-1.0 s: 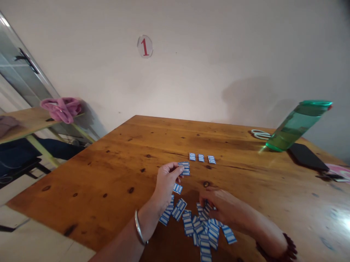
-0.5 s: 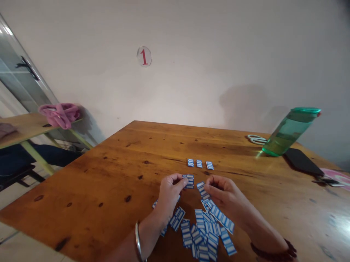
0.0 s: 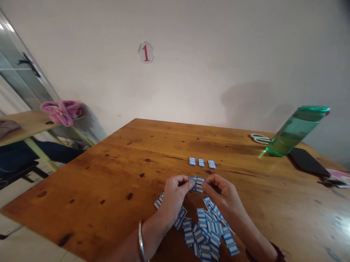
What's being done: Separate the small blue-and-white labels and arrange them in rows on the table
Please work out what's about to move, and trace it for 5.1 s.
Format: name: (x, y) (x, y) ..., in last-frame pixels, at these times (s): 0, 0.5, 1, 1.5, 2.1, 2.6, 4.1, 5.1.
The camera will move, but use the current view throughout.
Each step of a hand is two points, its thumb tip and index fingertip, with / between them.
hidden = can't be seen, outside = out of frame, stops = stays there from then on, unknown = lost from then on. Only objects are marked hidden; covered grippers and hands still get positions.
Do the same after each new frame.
stack of blue-and-white labels: (193, 183) (195, 185) (198, 184) (200, 185) (199, 185) (195, 186) (194, 188) (197, 186)
left hand: (195, 182)/(195, 188) (198, 183)/(196, 190) (198, 185)/(197, 187) (201, 184)/(197, 188) (202, 185)/(201, 191) (200, 187)/(198, 188) (190, 206)/(189, 180) (196, 183)/(194, 187)
right hand: (202, 183)/(207, 191) (202, 183)/(207, 191) (198, 184)/(201, 189) (201, 184)/(202, 188) (199, 184)/(194, 185) (198, 186)/(197, 188) (202, 187)/(197, 191) (195, 185)/(198, 190)

